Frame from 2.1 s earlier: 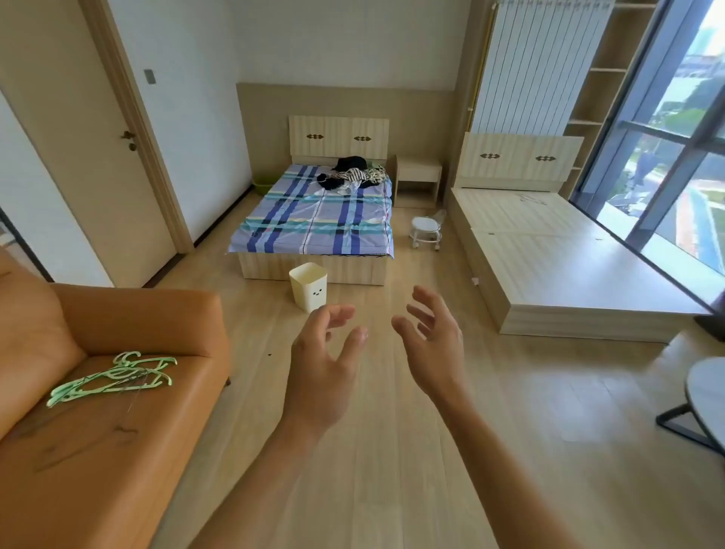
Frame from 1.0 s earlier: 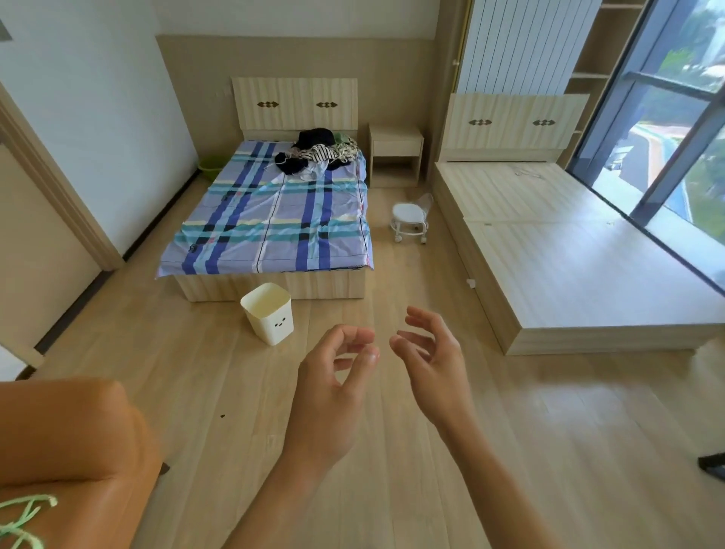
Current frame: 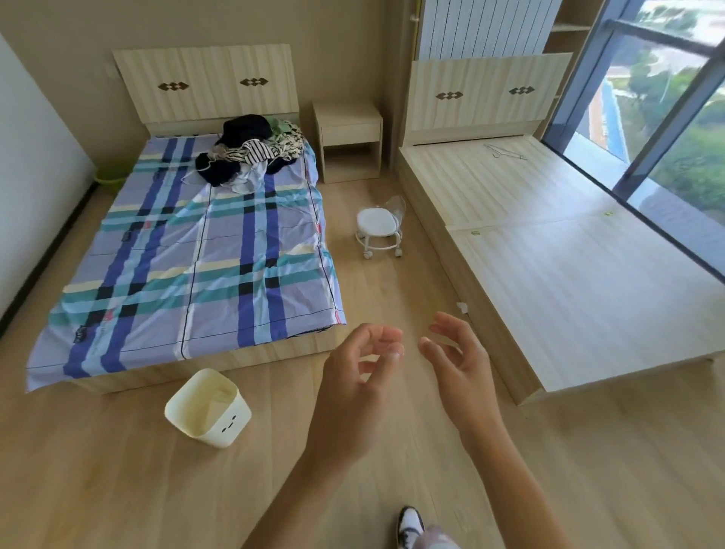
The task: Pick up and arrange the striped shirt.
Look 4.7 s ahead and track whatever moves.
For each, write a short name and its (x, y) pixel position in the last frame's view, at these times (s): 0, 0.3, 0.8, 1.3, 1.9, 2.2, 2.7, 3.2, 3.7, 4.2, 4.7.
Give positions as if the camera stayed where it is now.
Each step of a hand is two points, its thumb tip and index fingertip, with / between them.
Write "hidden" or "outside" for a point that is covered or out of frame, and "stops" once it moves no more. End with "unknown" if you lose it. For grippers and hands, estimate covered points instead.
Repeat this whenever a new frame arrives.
left hand: (400, 348)/(409, 342) (406, 235)/(412, 234) (409, 134)/(412, 134) (402, 79)/(405, 82) (356, 60)/(354, 65) (323, 59)/(322, 63) (286, 59)/(286, 61) (251, 83)/(250, 88) (260, 151)/(260, 154) (272, 188)/(270, 191) (275, 185)/(273, 186)
right hand: (422, 340)/(431, 315) (420, 241)/(427, 227) (418, 153)/(421, 144) (412, 101)/(414, 95) (360, 68)/(357, 71) (326, 70)/(323, 75) (291, 71)/(288, 73) (249, 92)/(243, 101) (258, 163)/(254, 162) (262, 196)/(257, 194) (266, 192)/(260, 190)

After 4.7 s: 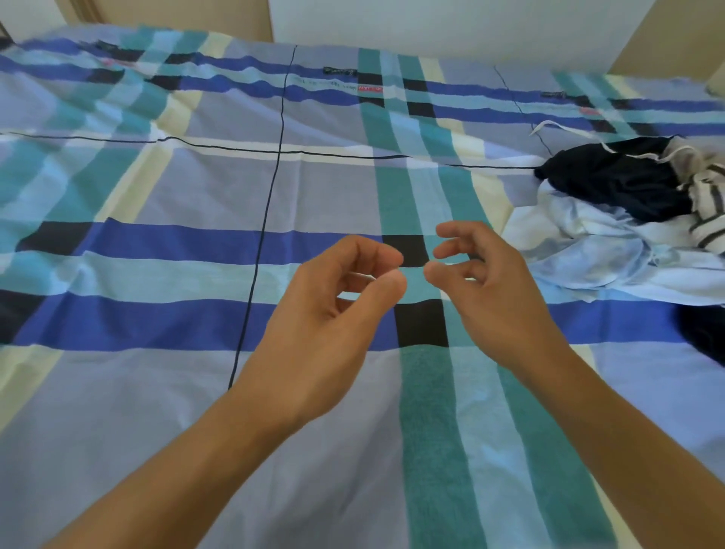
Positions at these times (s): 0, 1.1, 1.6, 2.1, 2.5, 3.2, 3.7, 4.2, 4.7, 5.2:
black and white striped shirt: (708, 204) (708, 204) outside outside outside (380, 338) (413, 345) (400, 347) (395, 341) (390, 352)
left hand: (402, 272)/(410, 268) (427, 334)/(418, 301) unknown
right hand: (425, 262)/(435, 230) (677, 227)/(703, 208) outside (716, 220)/(699, 248) (342, 359)/(311, 337) (441, 333)/(448, 347) (487, 237)/(459, 247) (468, 331)/(491, 295) (634, 202)/(602, 206) (558, 332)/(561, 280)

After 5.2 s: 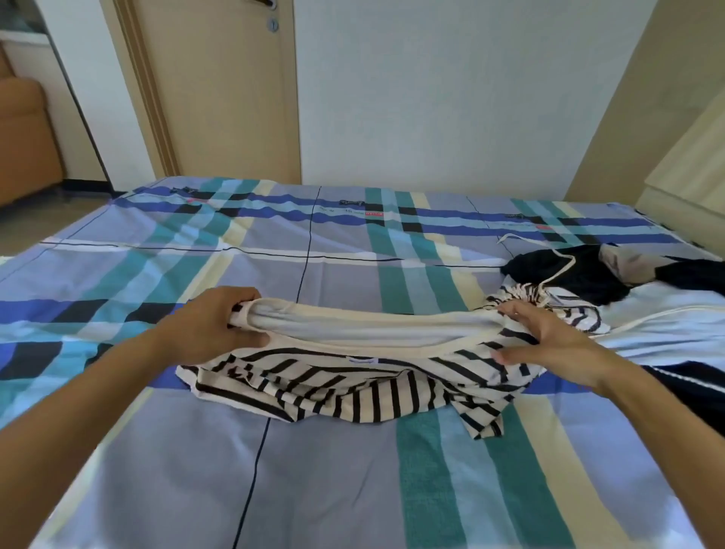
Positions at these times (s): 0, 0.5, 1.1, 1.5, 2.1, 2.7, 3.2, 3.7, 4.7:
black and white striped shirt: (385, 364) (390, 131) outside (380, 95) (345, 300) (359, 360) (359, 364) (357, 385) (357, 385)
left hand: (271, 341)/(258, 325) outside unknown
right hand: (495, 360)/(490, 324) outside unknown

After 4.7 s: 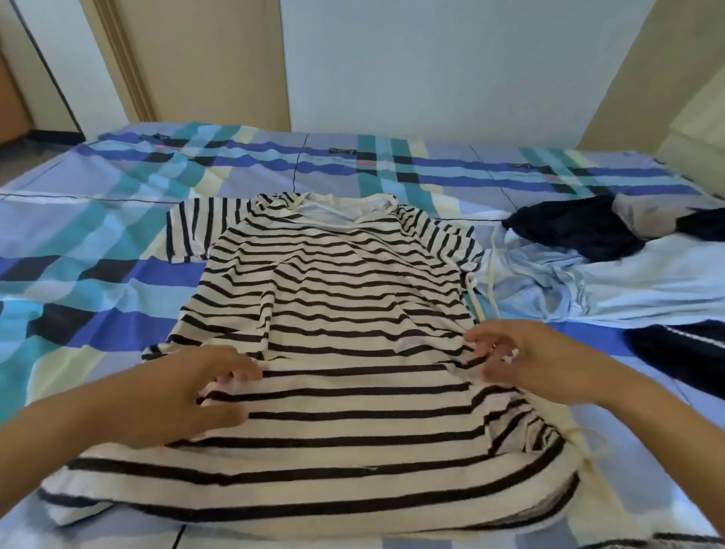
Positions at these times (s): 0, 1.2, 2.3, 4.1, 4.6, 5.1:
black and white striped shirt: (334, 351) (335, 292) (334, 285) (316, 306) (326, 308) (325, 308)
left hand: (252, 421)/(271, 383) (292, 200)/(285, 204) (431, 255)/(413, 230) (248, 229)/(236, 227) (198, 223)/(177, 228) (206, 231)/(186, 234)
right hand: (476, 371)/(460, 341) (400, 211)/(406, 207) (478, 237)/(486, 240) (410, 252)/(406, 244) (441, 249)/(438, 244) (369, 198)/(376, 203)

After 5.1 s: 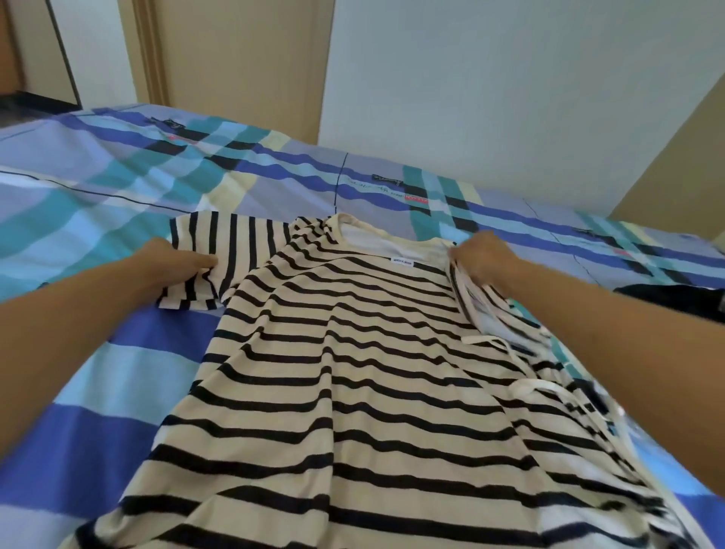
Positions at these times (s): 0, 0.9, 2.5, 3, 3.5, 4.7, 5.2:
black and white striped shirt: (368, 396) (376, 400) (412, 469) outside outside outside outside
left hand: (218, 261)/(186, 258) (370, 183)/(361, 175) unknown
right hand: (450, 250)/(455, 257) (417, 264)/(421, 262) (579, 304)/(571, 302) outside outside/(665, 542) outside outside

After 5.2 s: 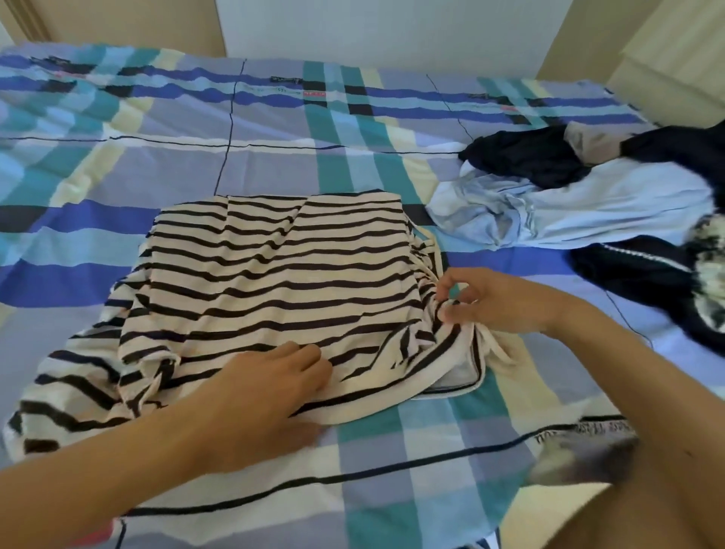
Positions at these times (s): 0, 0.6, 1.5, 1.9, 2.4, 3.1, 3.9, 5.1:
black and white striped shirt: (278, 311) (290, 318) (301, 324) (300, 299) (298, 355) (295, 358) (244, 374) (193, 372)
left hand: (332, 426)/(332, 391) (335, 375)/(328, 362) (221, 232)/(208, 193) (180, 175)/(172, 165) (166, 378)/(135, 379) (119, 328)/(63, 329) (353, 285)/(365, 277) (246, 359)/(251, 294)
right hand: (434, 319)/(438, 307) (435, 256)/(466, 265) (398, 207)/(407, 198) (396, 188)/(397, 174) (434, 362)/(457, 340) (406, 293)/(420, 294) (348, 260)/(323, 234) (367, 281)/(373, 248)

